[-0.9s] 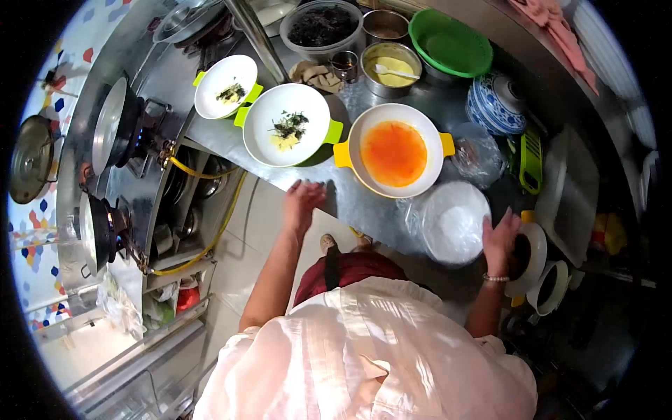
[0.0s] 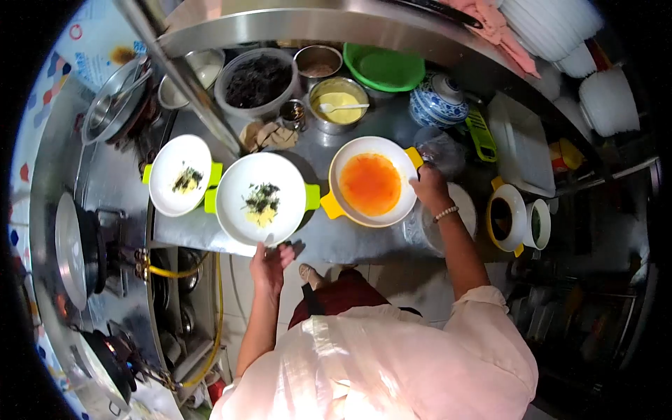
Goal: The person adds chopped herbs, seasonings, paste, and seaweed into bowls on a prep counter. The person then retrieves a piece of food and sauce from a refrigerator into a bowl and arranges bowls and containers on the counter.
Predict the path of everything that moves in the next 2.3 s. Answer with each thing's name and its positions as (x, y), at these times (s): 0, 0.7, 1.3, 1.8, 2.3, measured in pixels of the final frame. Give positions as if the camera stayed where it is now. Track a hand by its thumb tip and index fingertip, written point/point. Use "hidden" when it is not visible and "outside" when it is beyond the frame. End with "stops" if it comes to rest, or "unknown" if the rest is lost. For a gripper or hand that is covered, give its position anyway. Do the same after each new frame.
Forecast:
green plastic colander: (383, 66) (382, 96) (460, 167) (473, 240) (459, 146)
chopped green herbs: hidden hidden (456, 181) (453, 199) (450, 216)
left hand: (260, 243)/(275, 241) (316, 234)/(318, 233) (431, 186)/(419, 167) (434, 228)/(449, 200) (425, 171)/(415, 143)
right hand: (416, 180)/(420, 173) (410, 84)/(408, 82) (485, 195)/(482, 189) (499, 255)/(494, 242) (472, 172)/(472, 163)

